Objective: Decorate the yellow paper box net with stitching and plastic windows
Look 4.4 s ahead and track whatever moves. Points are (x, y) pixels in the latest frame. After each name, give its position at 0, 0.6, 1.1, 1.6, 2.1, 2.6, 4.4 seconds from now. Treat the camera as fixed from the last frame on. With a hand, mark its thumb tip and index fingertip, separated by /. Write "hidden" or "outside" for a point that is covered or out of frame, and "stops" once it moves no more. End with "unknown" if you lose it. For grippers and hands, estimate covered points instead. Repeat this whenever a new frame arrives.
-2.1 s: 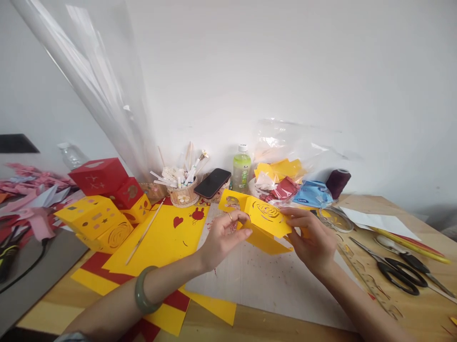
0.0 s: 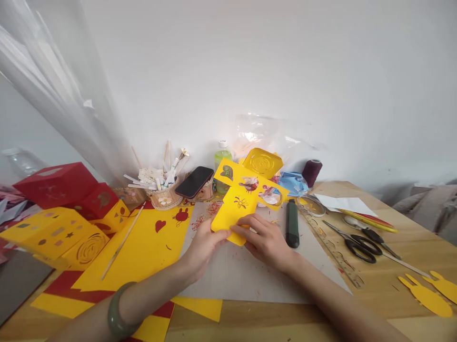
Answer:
yellow paper box net with cutouts: (246, 192) (251, 187) (233, 185) (256, 202) (277, 222) (269, 217) (245, 217)
dark green craft knife: (292, 224) (292, 224) (292, 225) (279, 230) (258, 239) (289, 233) (277, 231)
left hand: (234, 229)/(234, 217) (219, 206)/(219, 198) (214, 201)/(212, 191) (225, 221)/(226, 208) (230, 246)/(231, 236) (229, 252)/(230, 242) (229, 251)/(222, 255)
right hand: (244, 232)/(232, 228) (246, 229)/(233, 221) (280, 211)/(289, 211) unknown

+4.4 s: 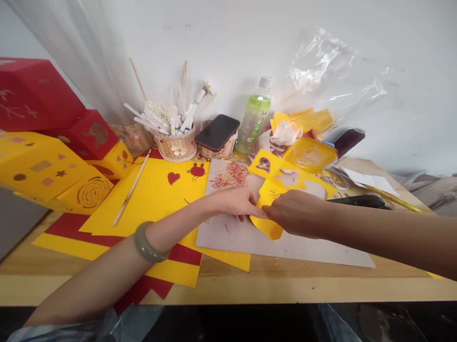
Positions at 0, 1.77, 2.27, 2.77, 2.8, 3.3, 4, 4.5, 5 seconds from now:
yellow paper box net with cutouts: (289, 181) hidden hidden (292, 200) (295, 201) (293, 206) (336, 222) stops
dark green craft knife: (351, 201) hidden (357, 217) stops
maroon thread spool: (347, 143) (347, 143) (347, 143) (347, 143) (347, 143) (347, 143) (425, 132) (329, 153) (320, 149)

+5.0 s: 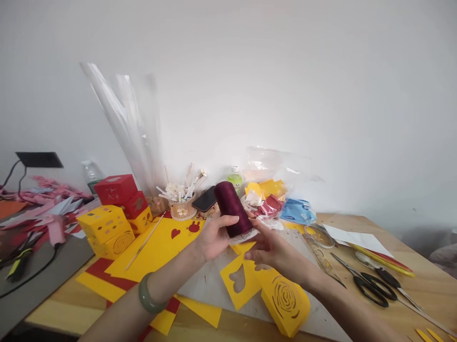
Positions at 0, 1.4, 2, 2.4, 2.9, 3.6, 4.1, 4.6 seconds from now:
maroon thread spool: (233, 211) (227, 270) (228, 276) (229, 283) (223, 276) (242, 270) (248, 282) (241, 268)
left hand: (240, 219)/(248, 212) (216, 276)/(239, 260) (228, 285)/(234, 261) (232, 293)/(235, 263) (208, 259)/(241, 264) (243, 287)/(232, 247) (223, 300)/(232, 265) (222, 291)/(220, 254)
right hand: (245, 252)/(240, 224) (257, 280)/(256, 289) (254, 273)/(252, 266) (252, 267)/(245, 263) (252, 274)/(248, 276) (233, 269)/(234, 252) (259, 274)/(238, 252) (257, 268)/(255, 251)

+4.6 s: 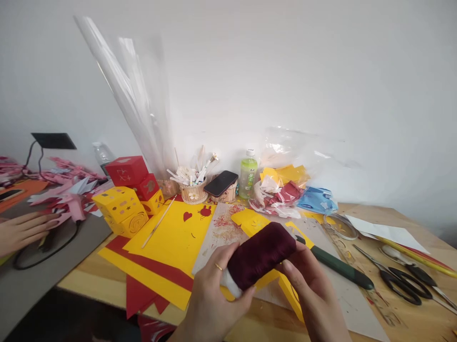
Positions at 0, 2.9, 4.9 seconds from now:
maroon thread spool: (261, 256) (253, 285) (259, 290)
left hand: (241, 278)/(239, 242) (235, 299)/(245, 305) (242, 320)/(256, 319)
right hand: (282, 259)/(277, 240) (291, 287)/(293, 293) (283, 279)/(304, 296)

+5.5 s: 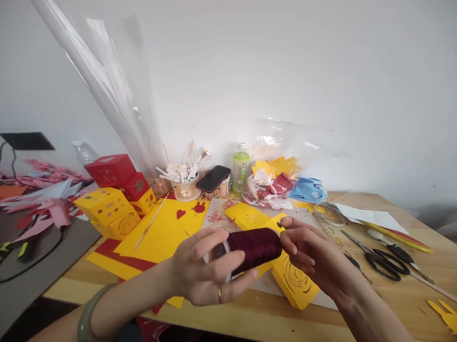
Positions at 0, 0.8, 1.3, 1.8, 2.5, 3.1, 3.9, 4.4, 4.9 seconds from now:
maroon thread spool: (248, 251) (232, 209) (237, 214) (244, 208) (245, 217) (243, 215) (249, 225) (242, 220) (236, 221)
left hand: (238, 265)/(252, 275) (220, 228)/(218, 198) (227, 228)/(224, 211) (238, 233)/(229, 209) (241, 243)/(225, 215) (234, 239)/(215, 207) (235, 246)/(210, 214) (226, 242)/(213, 211) (220, 241)/(209, 213)
right hand: (283, 230)/(283, 224) (273, 229)/(270, 228) (260, 229)/(249, 232) (276, 252)/(267, 250) (268, 228)/(264, 234) (267, 249)/(265, 259) (257, 247)/(254, 248) (285, 260)/(293, 273) (272, 234)/(272, 227)

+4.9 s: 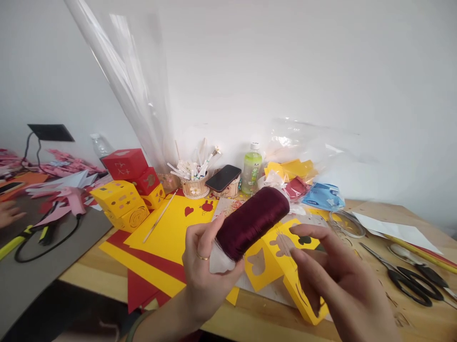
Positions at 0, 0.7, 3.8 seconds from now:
maroon thread spool: (251, 225) (260, 233) (244, 269)
left hand: (232, 244)/(224, 215) (234, 248)/(241, 241) (221, 223)/(258, 233)
right hand: (292, 244)/(291, 235) (285, 244)/(278, 239) unknown

